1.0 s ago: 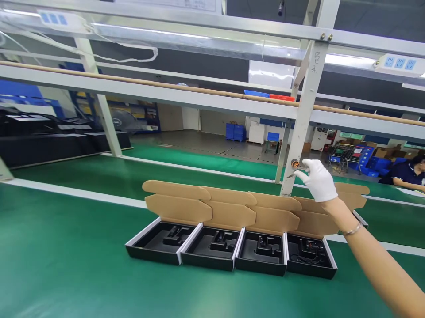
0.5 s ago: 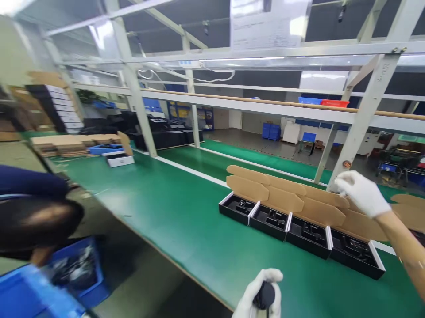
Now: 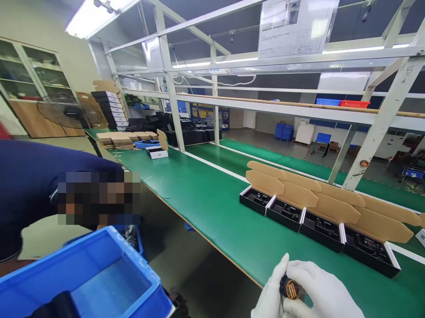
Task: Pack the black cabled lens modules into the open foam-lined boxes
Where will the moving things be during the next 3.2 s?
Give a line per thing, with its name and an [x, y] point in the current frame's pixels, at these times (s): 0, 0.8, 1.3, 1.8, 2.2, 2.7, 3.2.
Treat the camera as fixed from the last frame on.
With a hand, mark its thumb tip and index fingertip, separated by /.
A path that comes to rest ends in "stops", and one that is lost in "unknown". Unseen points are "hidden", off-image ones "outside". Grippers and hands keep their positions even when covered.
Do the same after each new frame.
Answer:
black cabled lens module: [290, 288] [286, 301] [290, 294] [294, 299] [299, 280] [334, 215] [321, 209]
left hand: [287, 271]/[288, 266] [280, 282]/[282, 269] [270, 276]/[286, 265] [279, 288]/[290, 277] [278, 267]/[291, 271] unknown
right hand: [295, 301]/[280, 280] [288, 317]/[273, 289] [285, 308]/[274, 279] [293, 314]/[278, 281] [314, 297]/[296, 267] [336, 216]/[335, 210] [319, 216]/[315, 204]

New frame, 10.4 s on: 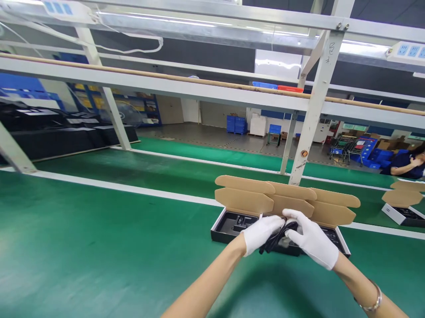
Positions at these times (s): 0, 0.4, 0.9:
left hand: [282, 219]/[285, 232] [285, 230]/[283, 232] [280, 248]/[278, 237]
right hand: [291, 230]/[283, 212] [288, 236]/[292, 232] [280, 250]/[281, 240]

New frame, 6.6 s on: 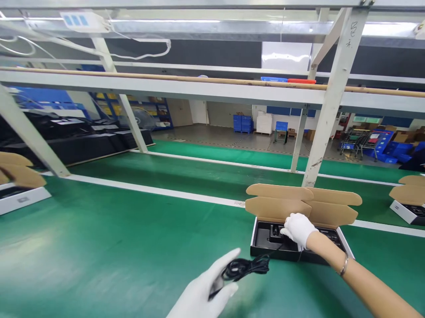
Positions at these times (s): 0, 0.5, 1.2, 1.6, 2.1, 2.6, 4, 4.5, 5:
black cabled lens module: [287, 234] [284, 229] [279, 234] [286, 235] [262, 233] [259, 236] hidden hidden hidden
open foam-lined box: [325, 244] [325, 244] [325, 244] [327, 245] [341, 218] [324, 200] hidden hidden hidden
open foam-lined box: [275, 240] [275, 240] [275, 240] [276, 240] [250, 239] [251, 243] hidden [187, 199] [187, 199]
left hand: [235, 284]/[235, 254] [280, 219]/[286, 213] [279, 243]/[279, 244] [273, 257]/[277, 253] [244, 259]/[254, 254] [246, 265]/[251, 256] unknown
right hand: [283, 231]/[287, 232] [278, 232]/[276, 229] [285, 250]/[287, 244] [306, 248]/[304, 242] [345, 227]/[341, 224] [316, 207]/[312, 200] unknown

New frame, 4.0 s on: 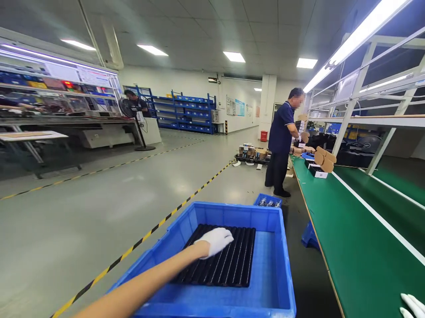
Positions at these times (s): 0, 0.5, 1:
black tube: [249, 256] [251, 255] [263, 247]
left hand: [235, 237]/[231, 238] [257, 254]/[253, 248] [269, 255]/[265, 248]

